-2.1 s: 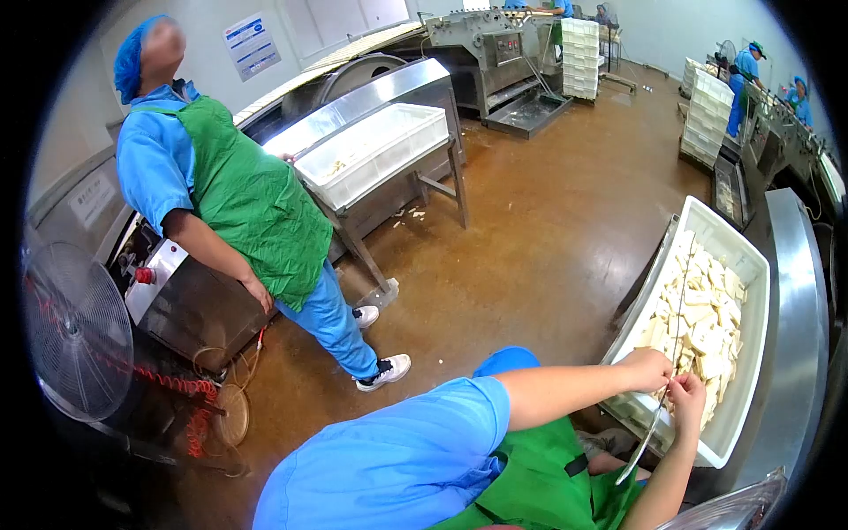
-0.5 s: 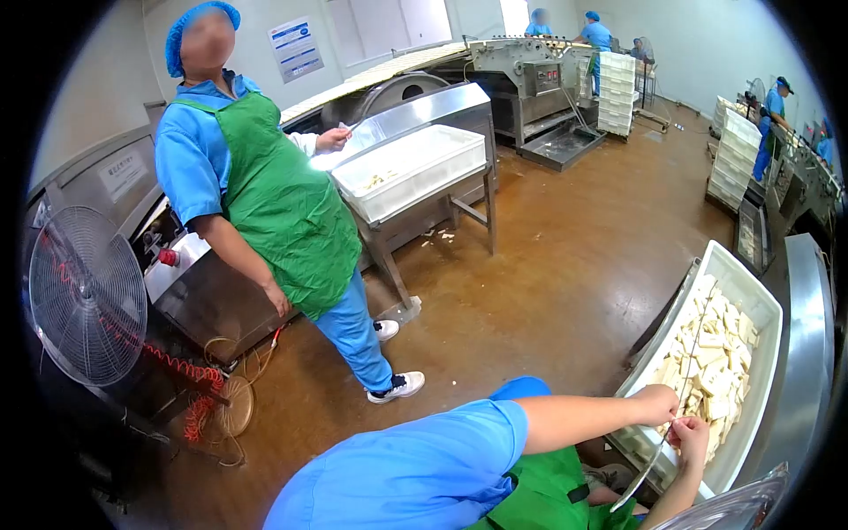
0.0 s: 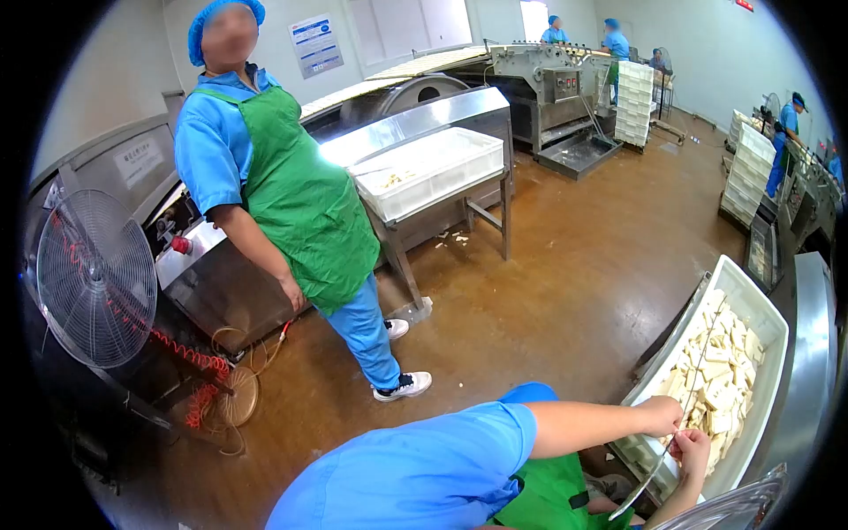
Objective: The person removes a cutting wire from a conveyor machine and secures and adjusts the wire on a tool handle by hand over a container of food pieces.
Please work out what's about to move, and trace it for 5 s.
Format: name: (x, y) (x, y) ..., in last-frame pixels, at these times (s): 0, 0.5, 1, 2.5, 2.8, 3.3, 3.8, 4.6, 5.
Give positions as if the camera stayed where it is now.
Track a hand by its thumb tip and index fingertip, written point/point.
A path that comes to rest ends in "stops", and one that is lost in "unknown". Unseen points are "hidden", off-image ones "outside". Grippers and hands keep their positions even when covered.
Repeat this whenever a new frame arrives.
long metal wire tool with wrapped handle: (684, 412) (683, 412) (685, 412) (680, 427) (684, 425) (680, 435) (685, 412) stops
left hand: (671, 432)/(668, 431) (672, 433)/(671, 430) (674, 433)/(671, 429) (677, 431)/(675, 432) stops

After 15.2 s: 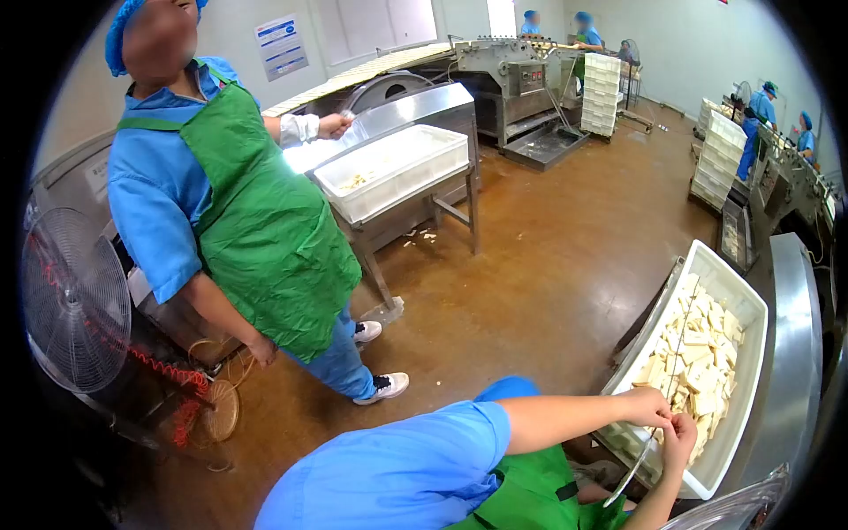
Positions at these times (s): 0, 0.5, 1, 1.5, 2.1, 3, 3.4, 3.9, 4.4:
left hand: (663, 427)/(664, 422) (667, 421)/(661, 420) (664, 414)/(660, 414) (662, 418)/(657, 413) (664, 417)/(657, 414) (661, 402)/(652, 404) (658, 403)/(646, 405) (660, 411)/(654, 411) (656, 412)/(644, 411)

